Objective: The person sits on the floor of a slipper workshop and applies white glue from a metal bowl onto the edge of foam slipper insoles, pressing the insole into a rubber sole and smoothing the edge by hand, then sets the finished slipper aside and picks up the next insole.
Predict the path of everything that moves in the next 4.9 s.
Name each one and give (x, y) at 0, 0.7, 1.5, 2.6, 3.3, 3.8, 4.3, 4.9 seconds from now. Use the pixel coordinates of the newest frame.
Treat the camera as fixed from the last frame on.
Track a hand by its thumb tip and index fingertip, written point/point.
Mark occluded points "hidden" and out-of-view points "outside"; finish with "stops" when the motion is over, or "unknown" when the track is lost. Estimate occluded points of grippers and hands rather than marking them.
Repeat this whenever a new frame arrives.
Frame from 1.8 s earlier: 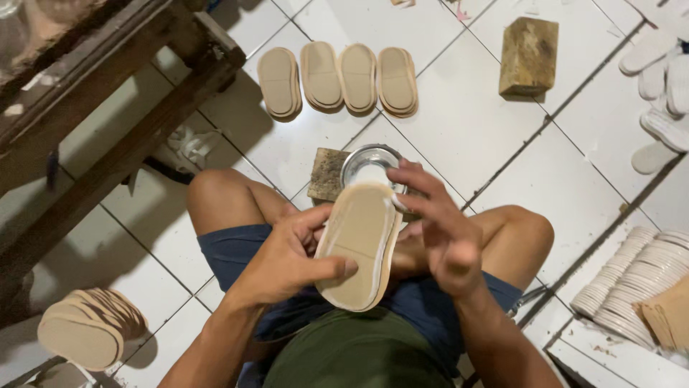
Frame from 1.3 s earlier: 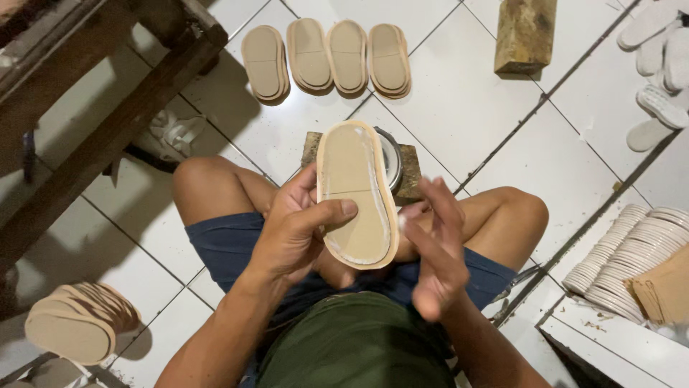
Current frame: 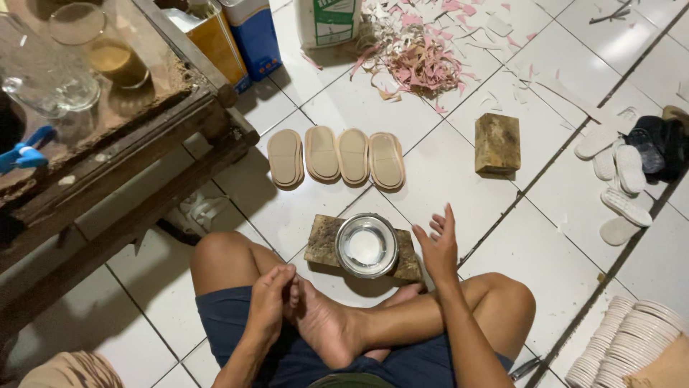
row of four small stacks of beige insoles: (336, 157) (336, 157) (336, 157) (457, 224) (521, 253) (500, 228) stops
left hand: (289, 265)/(293, 279) (262, 261)/(268, 278) (292, 179)/(273, 169) (419, 188)/(409, 173) (472, 211)/(462, 200) (319, 201)/(321, 192) (162, 298)/(170, 298) (44, 376)/(68, 357)
right hand: (412, 225)/(450, 200) (423, 228)/(444, 208) (391, 188)/(431, 163) (507, 239)/(529, 236) (576, 272)/(608, 277) (522, 232)/(547, 222) (350, 237)/(360, 210) (367, 279)/(371, 254)

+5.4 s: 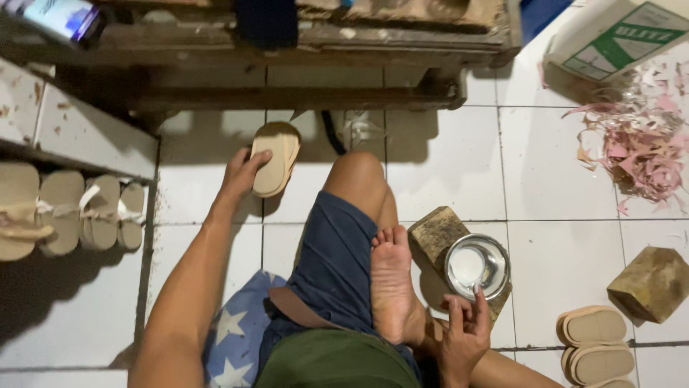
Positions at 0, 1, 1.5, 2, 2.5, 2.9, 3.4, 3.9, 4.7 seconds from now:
flat dark navy piece: (266, 23) outside outside outside stops
glass of milky coffee: outside outside outside outside outside outside outside outside (572, 178)
left hand: (274, 141)/(271, 142) outside outside (288, 115)/(231, 75) (349, 136)/(342, 111) (470, 10)/outside (402, 173)/(395, 177) stops
right hand: (454, 303)/(475, 287) (466, 310)/(492, 298) (473, 313)/(498, 300) (475, 315)/(499, 302) (475, 314)/(502, 302) (494, 302)/(526, 296) (504, 104)/(575, 61) outside (505, 214)/outside

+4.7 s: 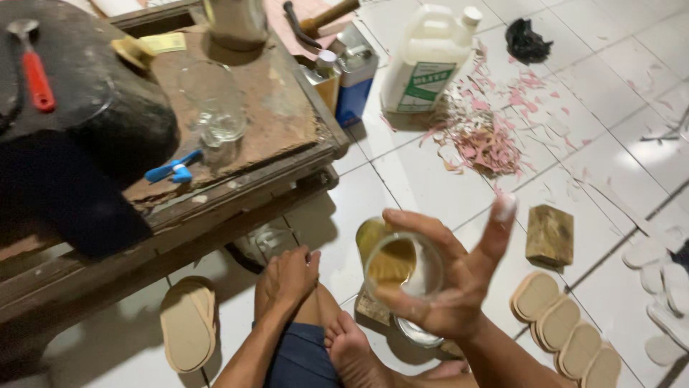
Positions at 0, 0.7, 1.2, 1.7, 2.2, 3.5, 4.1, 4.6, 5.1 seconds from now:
glass of milky coffee: (394, 262) (432, 368) (453, 367) (417, 340) (381, 124) (277, 98) hidden hidden hidden
beige foam insole: hidden hidden hidden hidden hidden hidden (172, 321) (305, 311) (397, 339)
left hand: (317, 253)/(308, 261) (314, 254)/(304, 262) (315, 254)/(306, 263) (314, 255)/(307, 261) (318, 256)/(310, 263) (296, 258)/(293, 249) (191, 333)/(137, 316) (292, 303)/(303, 294) (389, 373)/(395, 319)
right hand: (378, 295)/(498, 213) (336, 300)/(329, 315) (337, 297)/(336, 314) (427, 356)/(488, 323) (364, 163)/(453, 48) (385, 198)/(416, 160) (421, 337)/(428, 312) (393, 335)/(402, 305) outside/(448, 355)

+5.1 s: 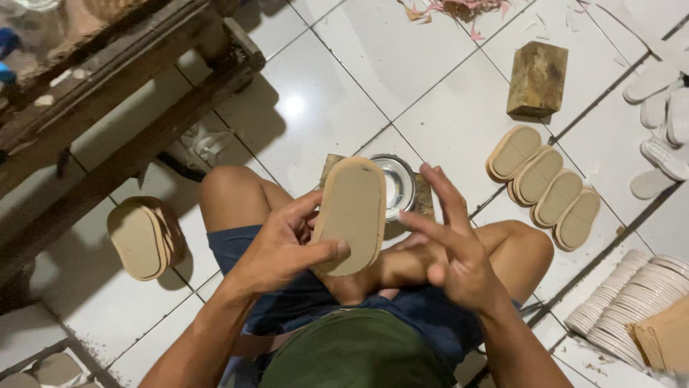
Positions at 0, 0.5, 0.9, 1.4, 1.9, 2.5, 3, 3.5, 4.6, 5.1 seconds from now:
beige foam insole: (350, 216) (359, 221) (360, 193) (354, 178) (343, 184) (315, 210) (366, 254) (363, 195) (260, 198) (325, 188)
left hand: (341, 249)/(349, 197) (349, 256)/(363, 204) (357, 222)/(356, 177) (358, 201)/(345, 165) (341, 223)/(331, 171) (313, 224)/(310, 182) (352, 276)/(369, 231) (364, 215)/(357, 172) (250, 188)/(238, 170) (322, 209)/(321, 166)
right hand: (433, 268)/(405, 222) (438, 314)/(387, 252) (425, 329)/(383, 258) (396, 317)/(379, 238) (393, 239)/(383, 203) (405, 220)/(397, 204) (466, 287)/(404, 232) (434, 343)/(386, 257) (367, 227)/(375, 191) (447, 255)/(407, 224)

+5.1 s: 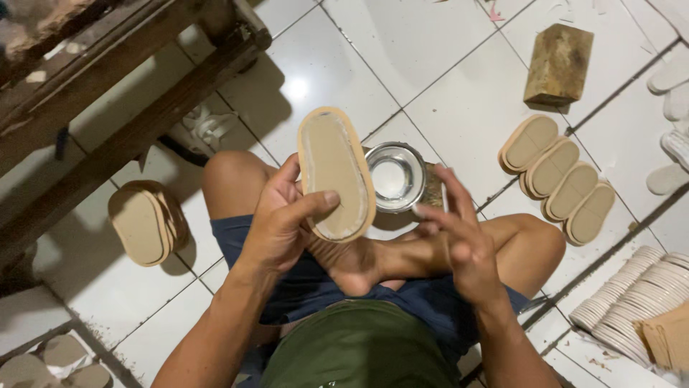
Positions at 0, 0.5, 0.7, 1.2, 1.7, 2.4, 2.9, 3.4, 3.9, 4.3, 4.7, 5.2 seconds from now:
beige foam insole: (335, 175) (382, 240) (391, 272) (384, 199) (368, 179) (265, 196) (361, 208) (387, 264) (370, 198) (367, 194) (367, 201) (361, 188)
left hand: (331, 197)/(330, 152) (370, 272)/(384, 221) (374, 301)/(396, 261) (381, 224)/(382, 168) (367, 193)/(362, 159) (247, 168)/(250, 157) (353, 227)/(357, 174) (372, 284)/(388, 245) (367, 207)/(369, 162) (367, 206)/(367, 163) (368, 209)/(369, 167) (361, 197)/(353, 164)
right hand: (462, 249)/(419, 214) (529, 267)/(431, 209) (527, 245)/(414, 219) (451, 333)/(428, 226) (385, 326)/(394, 240) (387, 206)/(395, 189) (456, 290)/(399, 233) (506, 242)/(407, 211) (422, 360)/(408, 251) (428, 345)/(407, 249) (432, 338)/(407, 246) (401, 264)/(425, 212)

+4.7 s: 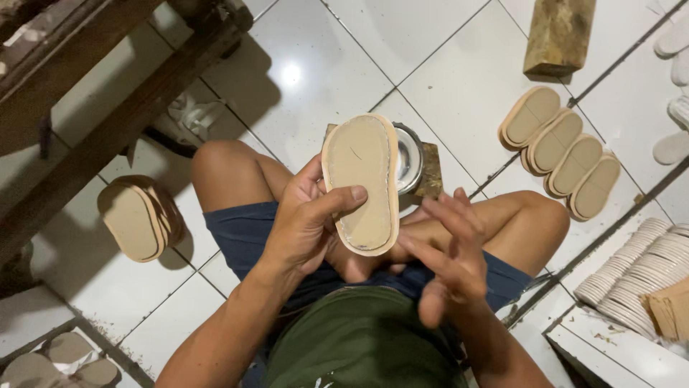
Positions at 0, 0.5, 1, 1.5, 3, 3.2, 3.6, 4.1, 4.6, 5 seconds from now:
beige foam insole: (362, 184) (355, 171) (396, 26) (286, 53) stops
beige foam insole: hidden hidden hidden (136, 208) (374, 177) (375, 162) (346, 150) (285, 186) (371, 236) (370, 195)
left hand: (361, 192)/(362, 148) (354, 180)/(345, 146) (210, 181)/(228, 183) (154, 209)/(110, 199) (360, 212)/(362, 157) (368, 198)/(361, 148) (358, 187)/(337, 136) (277, 185)/(274, 147) (359, 262)/(378, 214) (366, 226)/(369, 171)
right hand: (432, 321)/(405, 228) (399, 247)/(422, 193) (402, 92)/(498, 16) (323, 101)/(359, 38) (455, 314)/(391, 236) (454, 322)/(395, 232) (411, 241)/(388, 197) (393, 185)/(397, 169) (484, 272)/(414, 219) (455, 318)/(391, 244)

